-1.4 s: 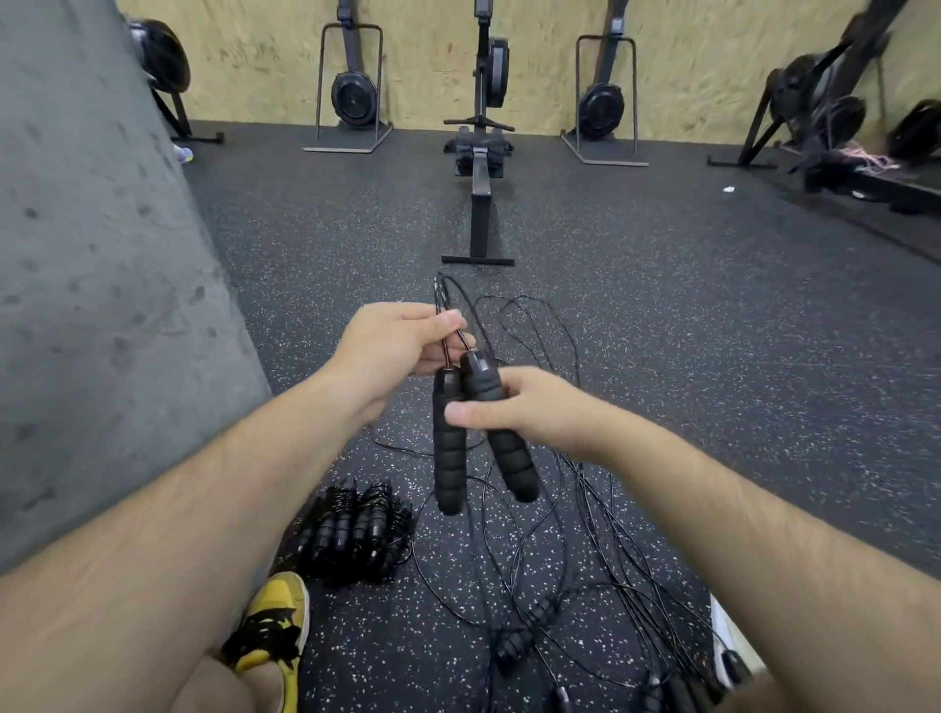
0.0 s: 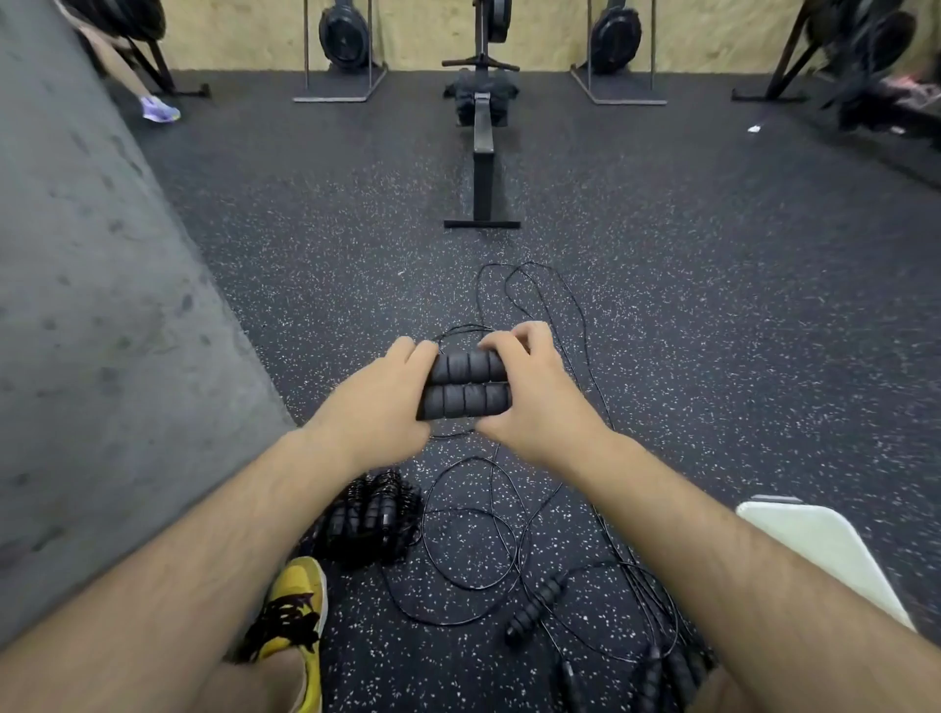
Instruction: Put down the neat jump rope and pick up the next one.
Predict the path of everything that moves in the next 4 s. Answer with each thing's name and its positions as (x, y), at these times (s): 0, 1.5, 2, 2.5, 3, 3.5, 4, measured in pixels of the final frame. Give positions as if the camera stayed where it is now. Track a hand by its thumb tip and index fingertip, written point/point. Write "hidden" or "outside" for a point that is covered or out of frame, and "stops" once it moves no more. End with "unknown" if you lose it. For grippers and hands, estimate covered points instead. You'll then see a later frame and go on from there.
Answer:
black jump rope with foam handles: (466, 385) (460, 338) (440, 338) (420, 361) (444, 364) (439, 370) (437, 378)
left hand: (418, 411)/(428, 375) (440, 366)/(420, 330) (421, 359)/(402, 319) (419, 398)/(390, 338) (440, 409)/(406, 344) (454, 404)/(431, 340) (451, 411)/(425, 358)
right hand: (483, 418)/(481, 355) (474, 356)/(524, 266) (346, 411)/(331, 397) (473, 369)/(484, 384) (467, 365)/(498, 375) (464, 365)/(480, 363) (493, 354)/(496, 360)

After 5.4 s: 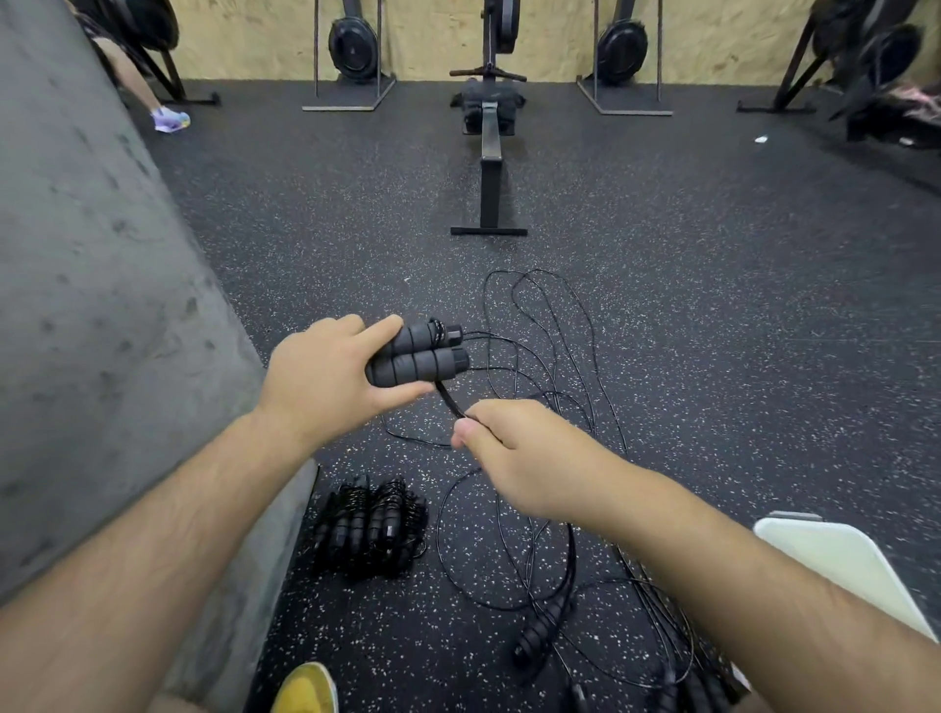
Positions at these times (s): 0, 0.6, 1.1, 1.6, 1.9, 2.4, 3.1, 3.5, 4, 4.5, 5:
black jump rope with foam handles: (415, 354) (462, 416) (497, 426) (472, 380) (446, 359) (445, 368) (506, 436) (497, 396) (430, 348) (444, 388) (515, 420)
left hand: (432, 387)/(394, 336) (469, 452)/(451, 387) (511, 467)/(497, 392) (484, 421)/(474, 347) (457, 394)/(440, 327) (447, 407)/(431, 339) (512, 475)/(517, 396) (498, 442)/(501, 354) (434, 388)/(423, 314) (440, 418)/(440, 354) (509, 466)/(517, 378)
right hand: (461, 419)/(462, 451) (530, 363)/(532, 371) (528, 367)/(526, 380) (493, 408)/(478, 417) (467, 404)/(455, 430) (488, 416)/(516, 443) (535, 367)/(535, 376) (509, 400)/(493, 401) (458, 407)/(458, 435) (489, 385)/(500, 399) (530, 356)/(538, 370)

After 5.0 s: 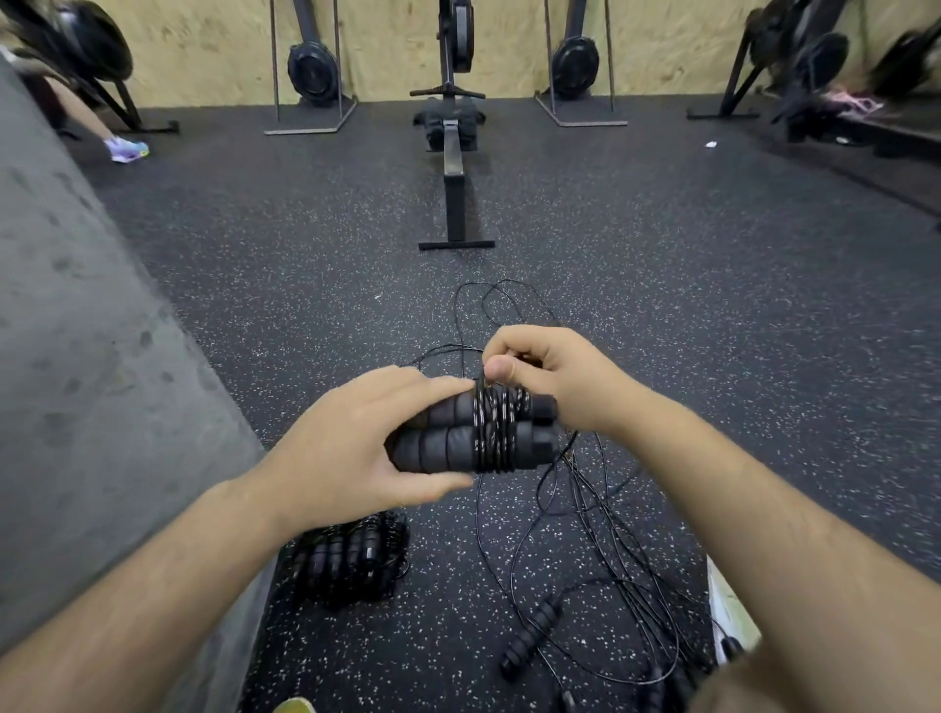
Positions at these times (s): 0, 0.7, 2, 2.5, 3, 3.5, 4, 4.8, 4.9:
black jump rope with foam handles: (470, 431) (408, 363) (480, 403) (412, 367) (414, 392) (461, 440) (435, 372) (406, 415) (437, 433)
left hand: (466, 476)/(470, 389) (410, 404)/(390, 331) (473, 455)/(476, 370) (405, 411)/(389, 337) (392, 433)/(406, 364) (419, 466)/(448, 412) (435, 424)/(409, 360) (405, 454)/(401, 393) (417, 466)/(416, 404)
right hand: (482, 366)/(491, 380) (416, 423)/(409, 449) (492, 408)/(474, 421) (424, 424)/(427, 453) (457, 397)/(475, 413) (471, 379)/(475, 379) (429, 423)/(425, 436) (431, 428)/(442, 419) (433, 406)/(450, 400)

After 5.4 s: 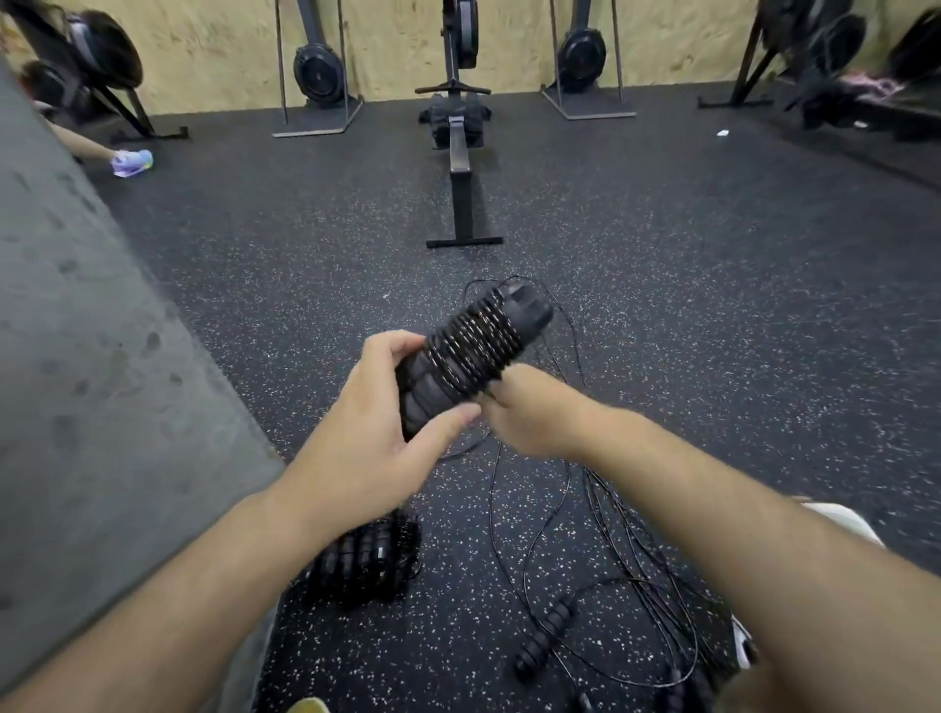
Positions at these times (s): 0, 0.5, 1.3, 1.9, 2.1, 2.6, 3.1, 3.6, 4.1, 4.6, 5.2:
black jump rope with foam handles: (468, 353) (398, 327) (393, 335) (405, 333) (417, 341) (410, 337) (408, 329) (407, 334) (396, 329) (384, 324) (355, 336)
left hand: (476, 411)/(432, 354) (409, 350)/(383, 303) (379, 340)/(395, 290) (390, 370)/(409, 290) (402, 377)/(425, 299) (397, 363)/(417, 293) (394, 357)/(406, 282) (400, 361)/(408, 292) (390, 352)/(391, 284) (393, 331)/(374, 273) (362, 357)/(320, 285)
right hand: (484, 399)/(489, 422) (423, 407)/(427, 403) (430, 380)/(418, 357) (436, 368)/(437, 377) (429, 382)/(434, 375) (421, 380)/(409, 355) (420, 373)/(419, 341) (420, 378)/(410, 342) (422, 386)/(394, 351) (400, 352)/(395, 326) (361, 381)/(381, 336)

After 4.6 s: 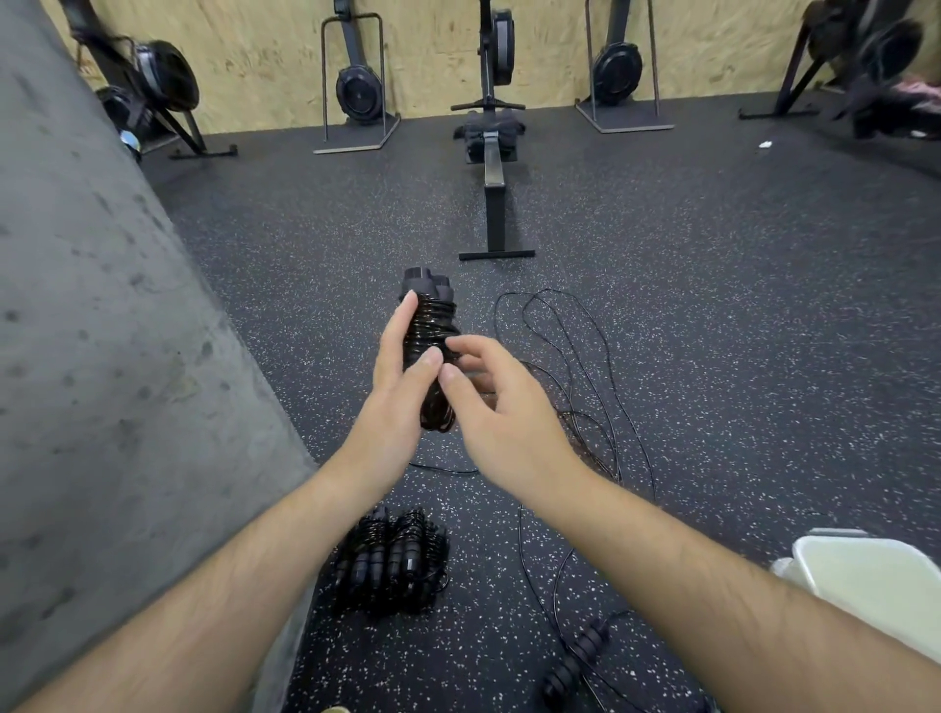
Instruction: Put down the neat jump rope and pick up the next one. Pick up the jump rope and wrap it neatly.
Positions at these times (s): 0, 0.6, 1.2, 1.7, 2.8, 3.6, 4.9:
black jump rope with foam handles: (429, 341) (400, 350) (408, 437) (463, 528) (461, 567) stops
black jump rope with foam handles: (554, 585) (554, 585) (554, 585) (554, 585) (572, 573) (576, 568) (594, 695)
left hand: (439, 349)/(422, 291) (405, 372)/(369, 301) (391, 464)/(386, 419) (449, 567)/(447, 534) (560, 634)/(547, 624) (560, 621)/(567, 612) (535, 566)/(542, 581)
right hand: (445, 369)/(441, 343) (403, 395)/(423, 352) (401, 456)/(417, 430) (460, 546)/(477, 531) (566, 627)/(570, 628) (562, 625)/(559, 626) (546, 594)/(544, 601)

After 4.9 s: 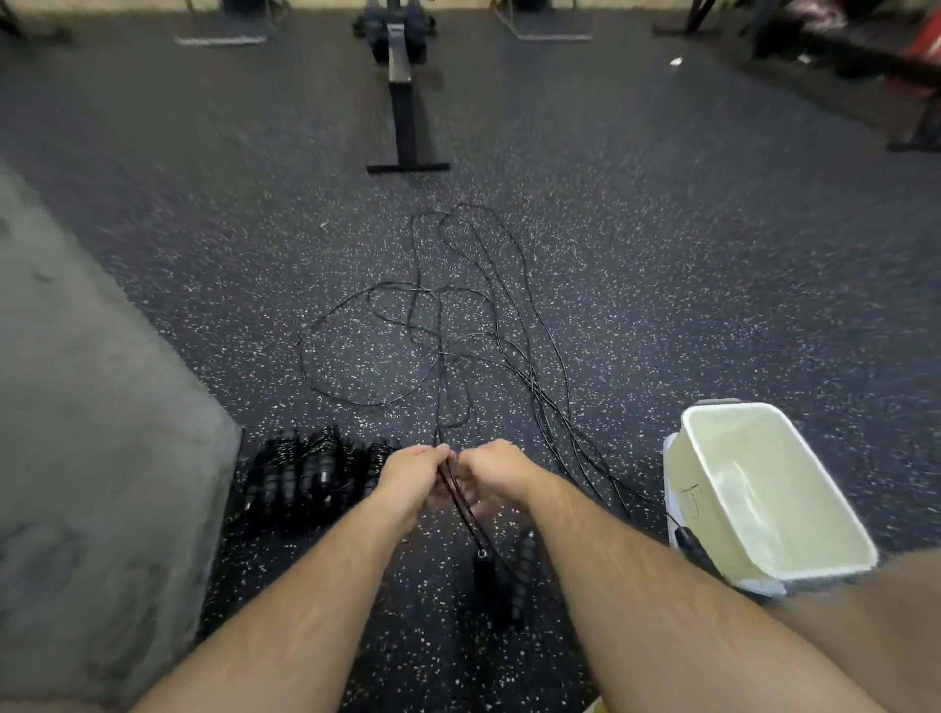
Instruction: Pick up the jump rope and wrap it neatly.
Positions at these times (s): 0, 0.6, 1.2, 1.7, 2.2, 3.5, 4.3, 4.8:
black jump rope with foam handles: (453, 478) (392, 525) (418, 430) (405, 370) (382, 357) (377, 356) (380, 354) (391, 353)
left hand: (447, 452)/(454, 463) (406, 382)/(415, 403) (407, 382)/(439, 384) (425, 321)/(442, 320) (369, 243)/(386, 261) (411, 325)/(434, 347) (398, 328)/(436, 325) (389, 249)/(409, 246)
right hand: (458, 473)/(455, 480) (462, 412)/(450, 434) (417, 315)/(401, 322) (419, 283)/(411, 306) (406, 339)/(387, 347) (395, 220)/(386, 255) (416, 198)/(396, 221) (435, 302)/(425, 294)

